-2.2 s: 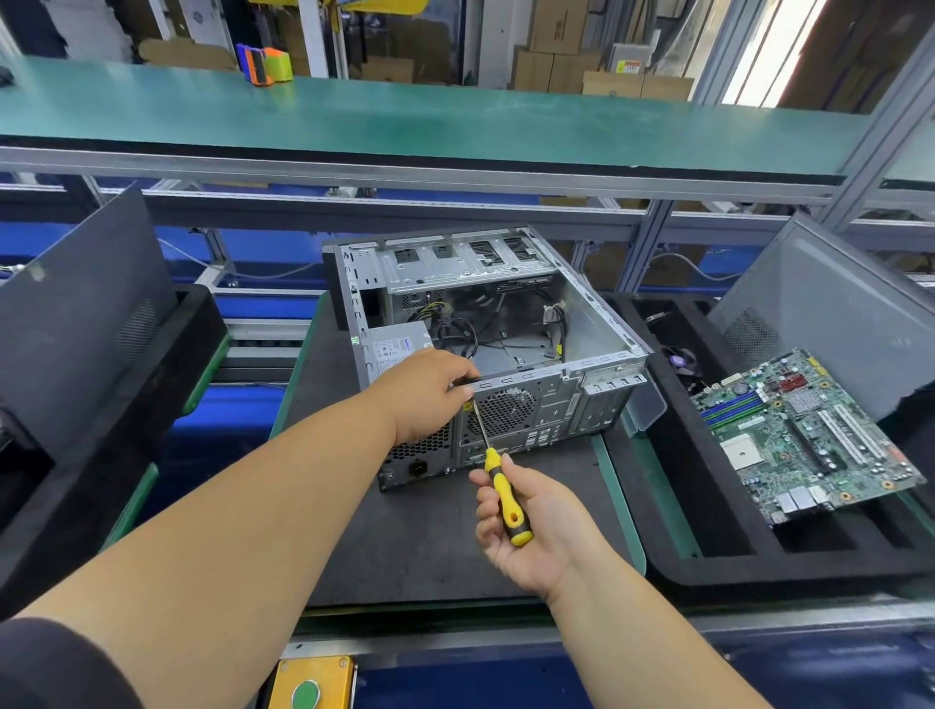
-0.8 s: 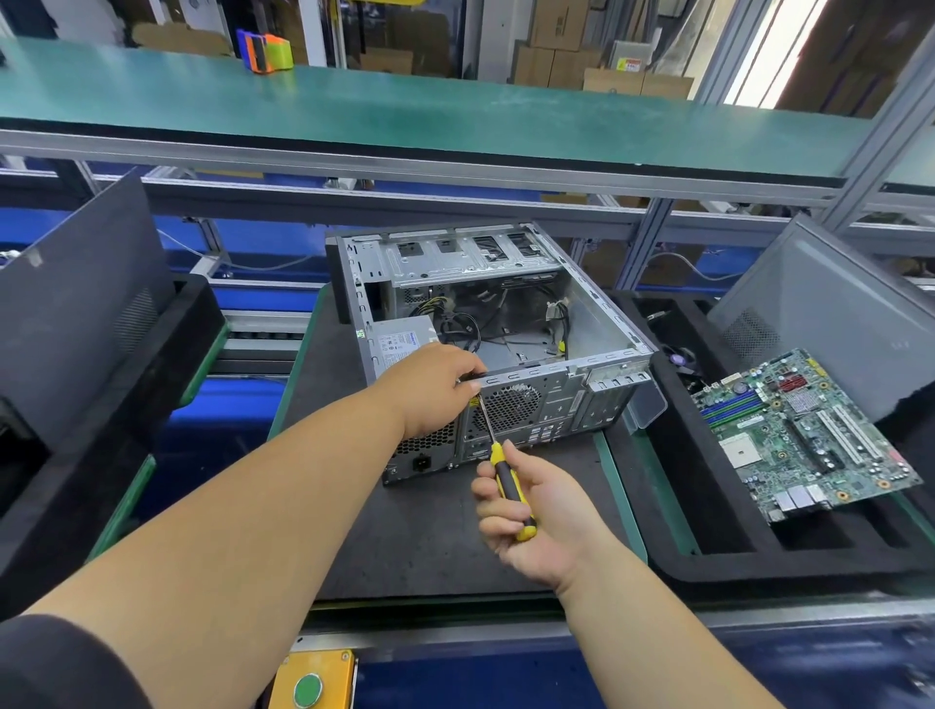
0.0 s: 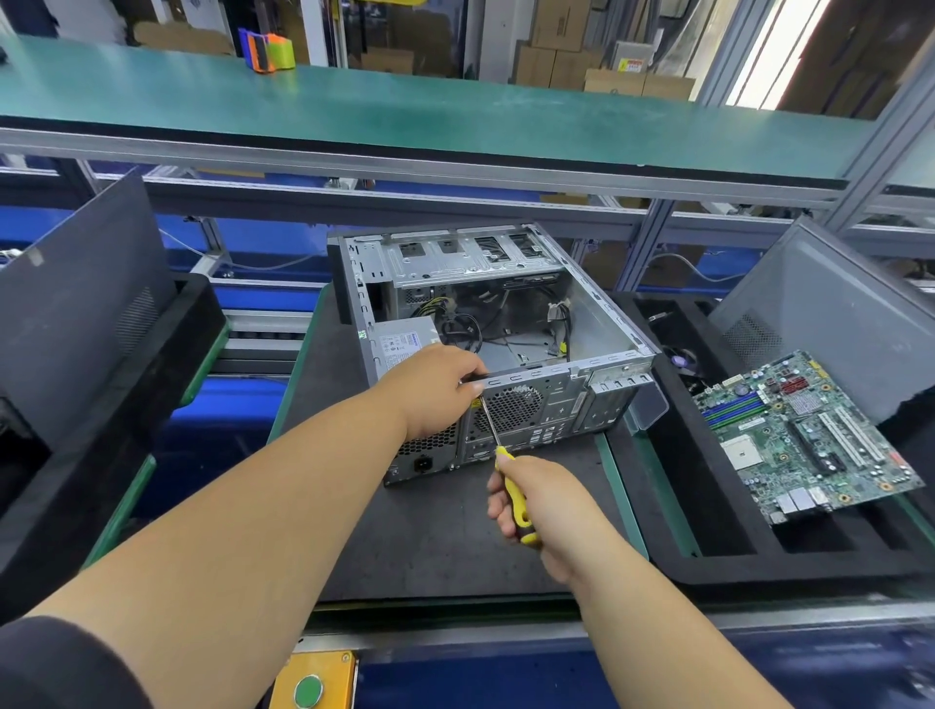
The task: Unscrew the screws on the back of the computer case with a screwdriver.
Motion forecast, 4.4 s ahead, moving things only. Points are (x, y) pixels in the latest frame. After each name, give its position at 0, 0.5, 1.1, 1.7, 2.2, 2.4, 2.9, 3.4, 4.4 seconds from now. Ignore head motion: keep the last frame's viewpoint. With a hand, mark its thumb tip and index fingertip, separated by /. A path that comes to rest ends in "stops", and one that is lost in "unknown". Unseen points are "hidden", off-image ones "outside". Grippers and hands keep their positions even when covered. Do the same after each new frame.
right hand: (502, 456)/(493, 486) (505, 452)/(491, 479) (509, 444)/(525, 465) (501, 445)/(488, 474) (506, 446)/(520, 473) (500, 448)/(510, 484) (509, 447)/(493, 484) (509, 449)/(522, 483) (509, 450)/(494, 495)

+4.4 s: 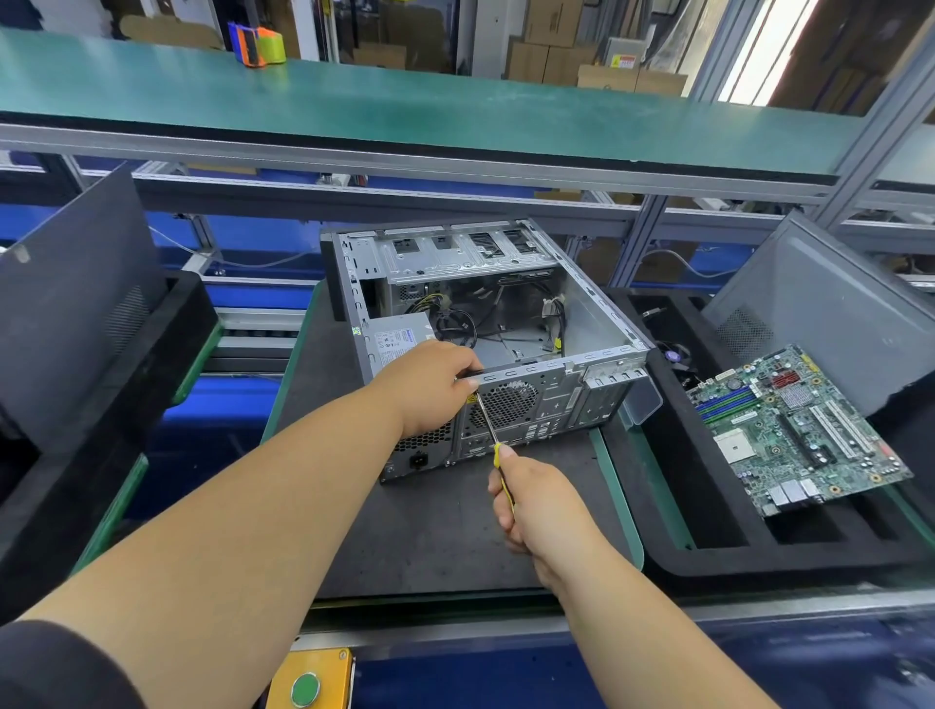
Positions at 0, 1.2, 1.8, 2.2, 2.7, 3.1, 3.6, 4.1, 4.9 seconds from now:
yellow and black screwdriver: (501, 468) (507, 464) (508, 470) (511, 466) (514, 456) (514, 468) (512, 464) (516, 458) (516, 456)
right hand: (504, 446)/(490, 490) (508, 445)/(496, 483) (505, 451)/(490, 491) (507, 442)/(491, 472) (504, 448)/(519, 481) (508, 445)/(487, 482) (517, 444)/(494, 483) (508, 450)/(517, 481) (507, 449)/(524, 472)

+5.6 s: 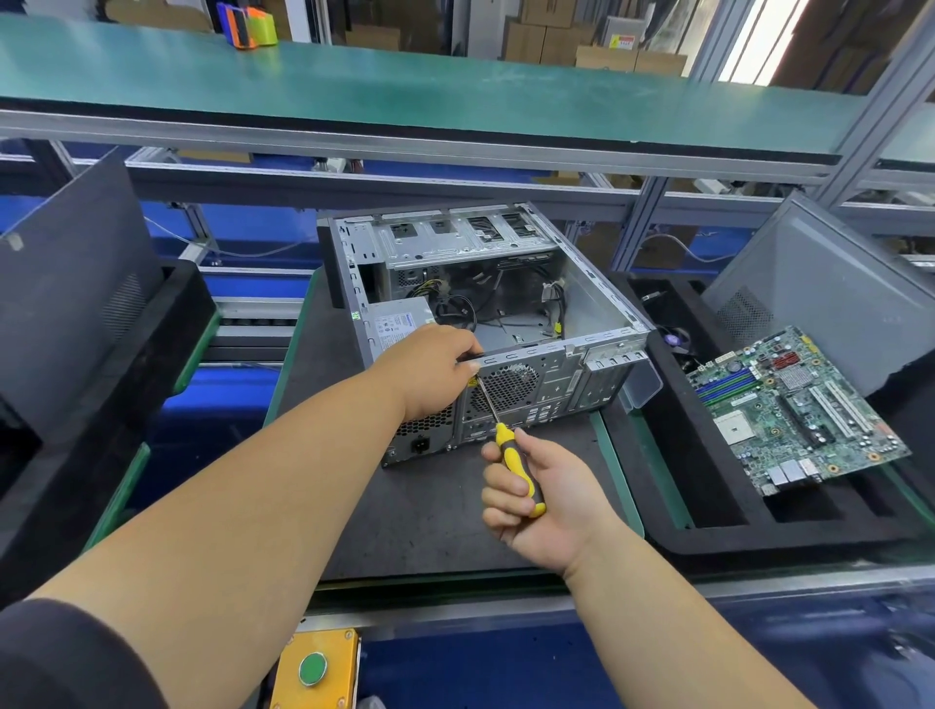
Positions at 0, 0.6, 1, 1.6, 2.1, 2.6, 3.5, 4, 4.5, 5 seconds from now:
yellow and black screwdriver: (510, 449) (518, 439) (517, 449) (516, 452) (509, 455) (506, 454) (504, 454) (510, 455) (520, 449) (571, 439)
small silver screw: hidden hidden hidden hidden hidden hidden (480, 381) (480, 381) (480, 381) (529, 381)
left hand: (475, 356)/(479, 354) (475, 357)/(479, 354) (474, 355)/(480, 353) (474, 357)/(479, 356) (474, 355)/(479, 356) (475, 353)/(485, 338) (474, 385)/(488, 386) (482, 376)/(494, 379) (478, 379)/(492, 381) (515, 378)/(531, 380)
right hand: (507, 429)/(489, 455) (510, 434)/(528, 456) (516, 434)/(490, 460) (500, 435)/(498, 458) (499, 436)/(485, 459) (502, 433)/(478, 458) (503, 434)/(473, 457) (487, 441)/(492, 453) (507, 442)/(509, 458) (563, 441)/(560, 450)

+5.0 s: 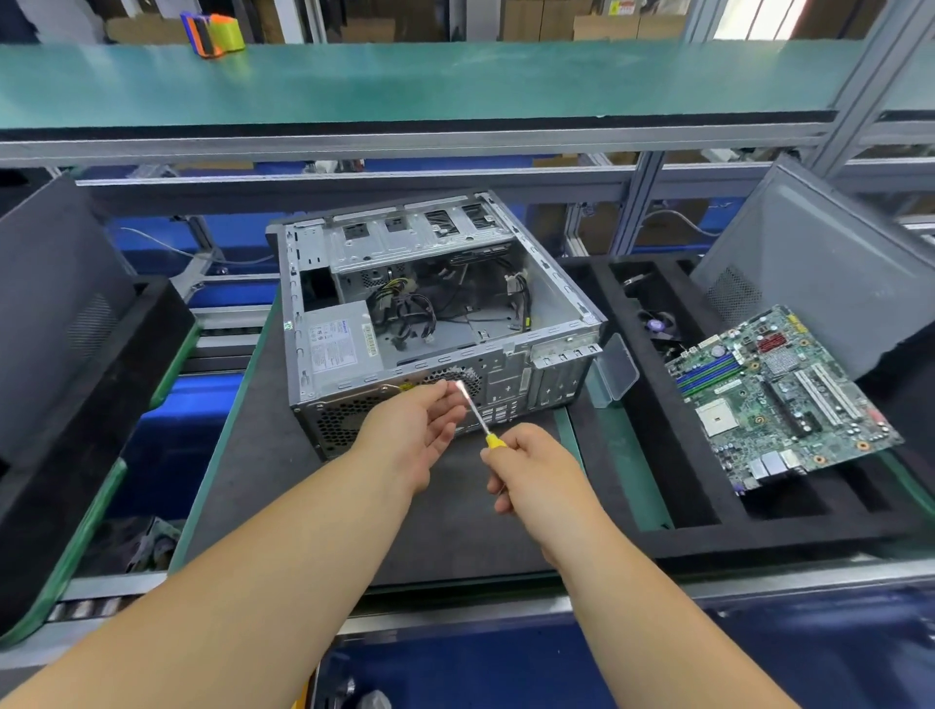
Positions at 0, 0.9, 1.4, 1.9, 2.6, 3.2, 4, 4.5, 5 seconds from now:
yellow and black screwdriver: (498, 446) (693, 436) (631, 425) (521, 443) (511, 454) (507, 456) (496, 469) (501, 468) (504, 473)
left hand: (445, 383)/(459, 384) (622, 426)/(634, 448) (570, 358)/(577, 372) (464, 364)/(448, 326) (462, 355)/(445, 351) (457, 352)/(437, 361) stops
right hand: (489, 448)/(488, 458) (659, 438)/(663, 442) (627, 434)/(624, 438) (517, 443)/(512, 455) (508, 450)/(503, 462) (507, 449)/(500, 460) (491, 450)/(463, 477) (496, 448)/(472, 479) (490, 452)/(482, 478)

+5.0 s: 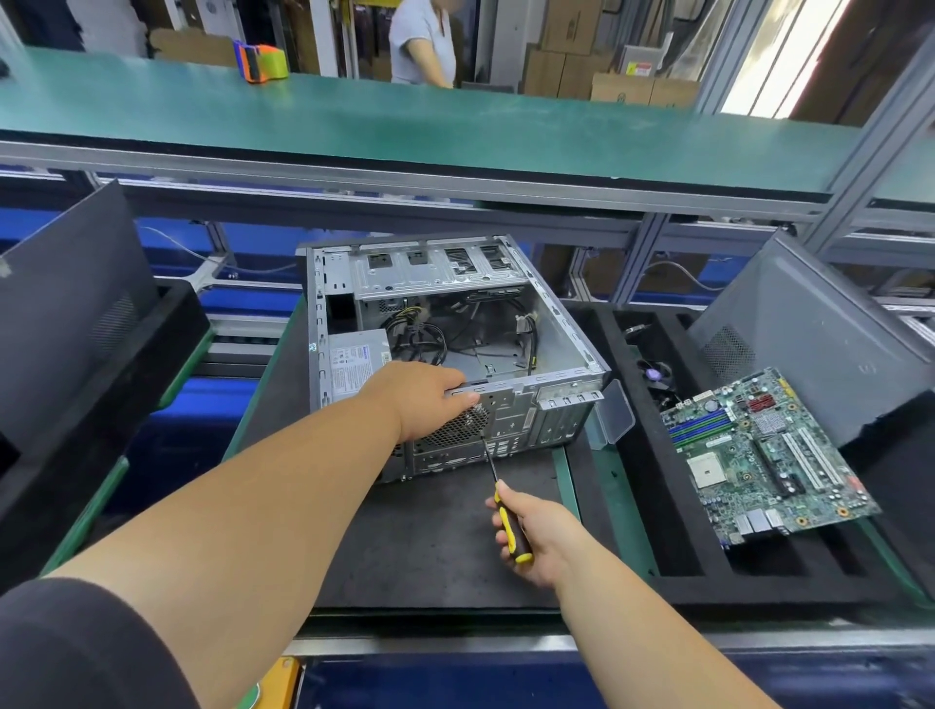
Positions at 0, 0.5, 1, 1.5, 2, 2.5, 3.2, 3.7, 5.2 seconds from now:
yellow and black screwdriver: (504, 507) (507, 502) (508, 498) (508, 500) (509, 501) (508, 502) (508, 498) (510, 501) (516, 491)
right hand: (493, 486)/(483, 510) (506, 484)/(487, 510) (503, 480)/(489, 509) (504, 483)/(496, 507) (505, 483)/(491, 508) (511, 485)/(492, 512) (499, 490)/(500, 506) (505, 486)/(490, 509) (511, 485)/(527, 505)

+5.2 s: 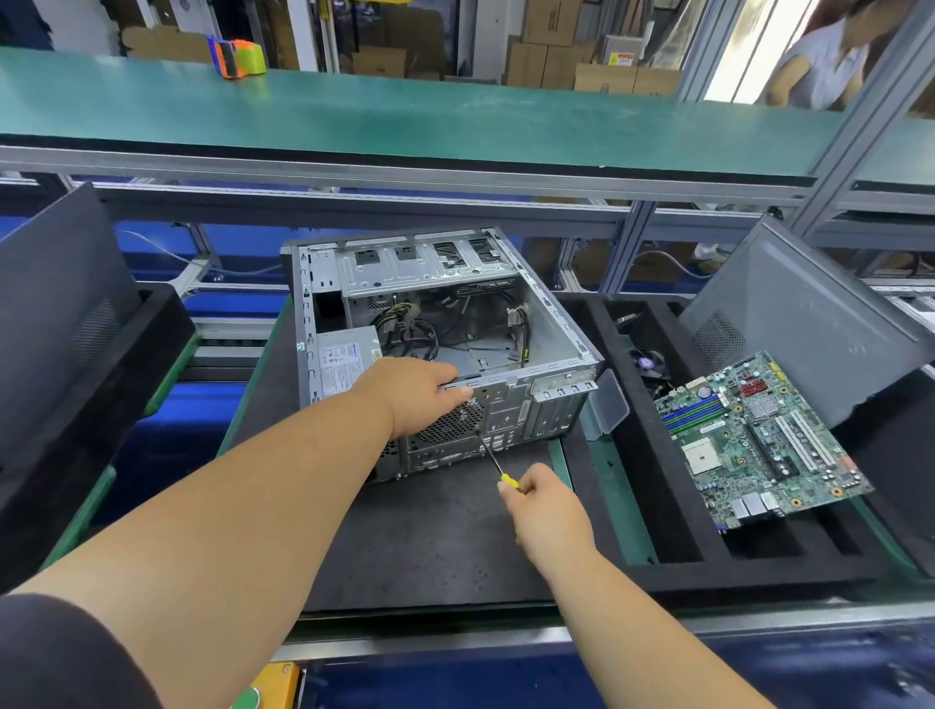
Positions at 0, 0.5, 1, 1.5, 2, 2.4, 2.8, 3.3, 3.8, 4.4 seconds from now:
right hand: (508, 479)/(524, 498) (503, 477)/(482, 500) (507, 478)/(502, 508) (507, 477)/(481, 495) (506, 479)/(501, 498) (506, 474)/(517, 484) (501, 480)/(488, 504) (500, 482)/(515, 510) (503, 482)/(489, 500) (500, 482)/(487, 504)

